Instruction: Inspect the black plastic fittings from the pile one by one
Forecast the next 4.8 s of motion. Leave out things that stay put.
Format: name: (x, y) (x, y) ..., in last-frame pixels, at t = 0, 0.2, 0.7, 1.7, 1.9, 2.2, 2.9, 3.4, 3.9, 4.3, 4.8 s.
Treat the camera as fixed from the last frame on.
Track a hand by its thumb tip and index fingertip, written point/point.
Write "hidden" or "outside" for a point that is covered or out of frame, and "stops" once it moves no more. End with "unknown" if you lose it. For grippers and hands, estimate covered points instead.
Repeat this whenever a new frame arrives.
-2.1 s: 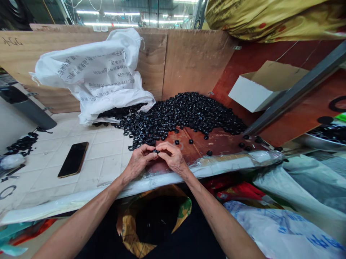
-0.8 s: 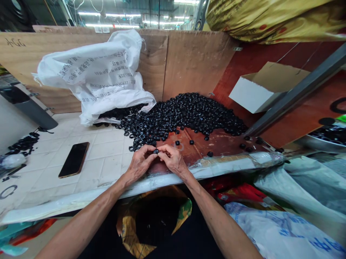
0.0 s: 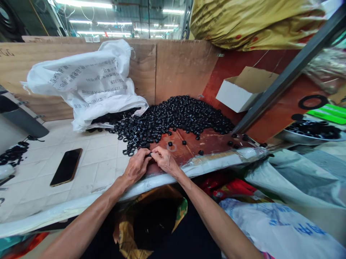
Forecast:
black plastic fitting: (170, 144) (170, 144) (166, 147) (145, 157) (146, 157) (150, 152) (148, 155) stops
left hand: (149, 157)/(151, 155) (151, 163)/(152, 160) (132, 158)/(128, 155) (144, 162)/(145, 155) (146, 163)/(147, 155) (149, 156)/(148, 152) (149, 158)/(147, 153) (150, 158)/(147, 154) stops
right hand: (153, 154)/(152, 156) (158, 148)/(160, 151) (165, 150)/(163, 146) (149, 159)/(147, 154) (149, 159)/(148, 156) (152, 156)/(152, 151) (150, 156)/(150, 156) (150, 156)/(150, 156) (151, 156)/(151, 155) (151, 154)/(151, 152) (152, 152)/(154, 160)

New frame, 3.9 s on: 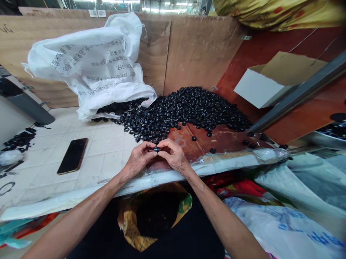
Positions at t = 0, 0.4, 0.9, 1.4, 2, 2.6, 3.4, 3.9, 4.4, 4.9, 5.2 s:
black plastic fitting: (156, 150) (157, 151) (158, 151) (159, 149) (159, 151) (158, 148) (160, 149) (163, 157) hidden hidden hidden
black plastic fitting: (194, 138) (194, 138) (194, 138) (194, 138) (194, 138) (194, 138) (194, 138) (194, 138) (194, 138) (194, 138) (182, 141)
left hand: (158, 153)/(155, 148) (159, 155)/(158, 150) (160, 155)/(156, 149) (163, 153)/(158, 147) (163, 154)/(159, 148) (161, 153)/(157, 146) (163, 154)/(159, 147) (164, 162)/(162, 156) (157, 153)/(152, 154) (150, 152)/(150, 148) (156, 159)/(158, 155)
right hand: (159, 151)/(159, 149) (159, 148)/(158, 147) (160, 146)/(162, 154) (161, 146)/(162, 151) (161, 151)/(162, 153) (160, 150)/(162, 150) (160, 150)/(164, 150) (163, 145)/(168, 153) (169, 146)/(168, 141) (161, 151)/(158, 147) (181, 139)/(188, 132)

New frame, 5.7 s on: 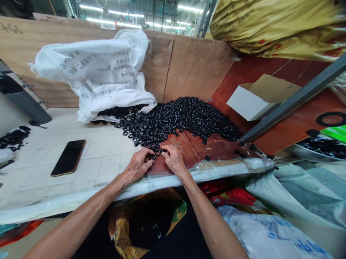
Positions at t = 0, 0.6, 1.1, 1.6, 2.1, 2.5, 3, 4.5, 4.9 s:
black plastic fitting: (161, 151) (157, 155) stops
right hand: (164, 153)/(160, 149) (156, 159)/(158, 155) (157, 157)/(158, 154) (158, 158)/(158, 154) (157, 157)/(158, 156) (157, 158)/(158, 157) (158, 157)/(159, 155) (157, 157)/(160, 162) (157, 157)/(159, 160)

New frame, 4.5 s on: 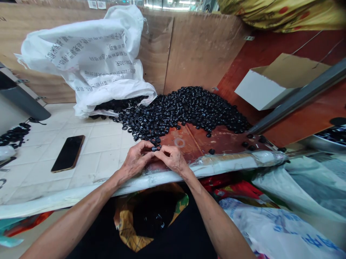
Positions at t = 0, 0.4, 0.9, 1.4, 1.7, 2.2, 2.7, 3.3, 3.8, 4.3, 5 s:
black plastic fitting: (154, 149) (155, 149) (155, 150) (155, 153) (155, 152) (159, 157) (165, 167) hidden hidden hidden hidden
black plastic fitting: hidden hidden hidden hidden hidden hidden hidden hidden (152, 150) (148, 153) (140, 143)
left hand: (156, 153)/(154, 149) (156, 153)/(154, 149) (155, 154)/(155, 150) (154, 156)/(157, 153) (154, 155)/(157, 153) (160, 161)/(158, 156) (165, 173)/(164, 167) (149, 149)/(147, 144) (148, 151)/(150, 146) (150, 161)/(149, 156) (144, 145)/(142, 142)
right hand: (156, 152)/(160, 157) (157, 151)/(159, 154) (158, 152)/(157, 151) (159, 153)/(159, 155) (158, 153)/(160, 154) (160, 145)/(162, 152) (161, 144)/(164, 151) (164, 149)/(162, 145) (155, 156)/(153, 151) (153, 150)/(147, 145) (149, 143)/(148, 141)

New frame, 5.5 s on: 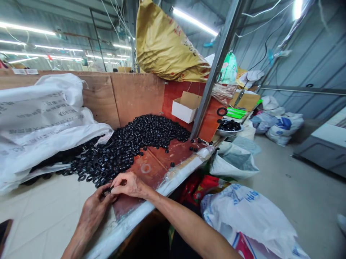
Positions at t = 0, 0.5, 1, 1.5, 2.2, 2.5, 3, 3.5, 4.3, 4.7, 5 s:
black plastic fitting: (108, 191) (111, 187) (111, 189) (111, 189) (113, 191) (111, 188) (108, 192) (107, 192) (111, 209) (113, 217) (113, 217)
left hand: (116, 191)/(113, 184) (116, 189)/(112, 182) (114, 192)/(112, 188) (113, 193)/(111, 188) (115, 194)/(113, 189) (113, 193)/(112, 187) (110, 192)/(110, 189) (111, 194)/(112, 191) (114, 200)/(108, 213) (112, 192)/(110, 189) (119, 195)/(119, 189)
right hand: (110, 192)/(115, 189) (115, 189)/(114, 183) (115, 188)/(113, 187) (115, 189)/(115, 187) (116, 187)/(118, 192) (116, 186)/(122, 194) (114, 190)/(116, 194) (111, 192)/(114, 192) (128, 179)/(127, 177) (126, 186)/(121, 182) (127, 184)/(122, 182)

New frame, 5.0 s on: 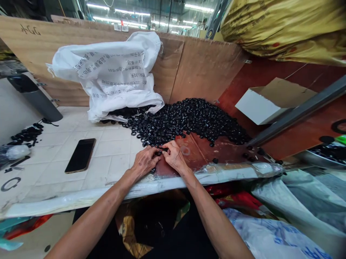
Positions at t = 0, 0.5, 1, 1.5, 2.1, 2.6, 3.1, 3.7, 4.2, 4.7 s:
black plastic fitting: (163, 150) (159, 150) (158, 149) (159, 150) (160, 149) (155, 170) stops
left hand: (158, 157)/(159, 153) (156, 155)/(156, 150) (158, 154)/(157, 148) (160, 153)/(158, 149) (160, 153)/(159, 150) (157, 152)/(157, 150) (151, 149)/(148, 145) (152, 146)/(148, 141) (156, 147)/(153, 143) (157, 150)/(154, 144)
right hand: (166, 152)/(162, 149) (162, 151)/(162, 147) (161, 152)/(161, 148) (160, 152)/(160, 149) (161, 150)/(160, 148) (161, 149)/(163, 157) (154, 163)/(156, 163) (156, 148)/(155, 145) (160, 147)/(159, 141) (158, 150)/(158, 145)

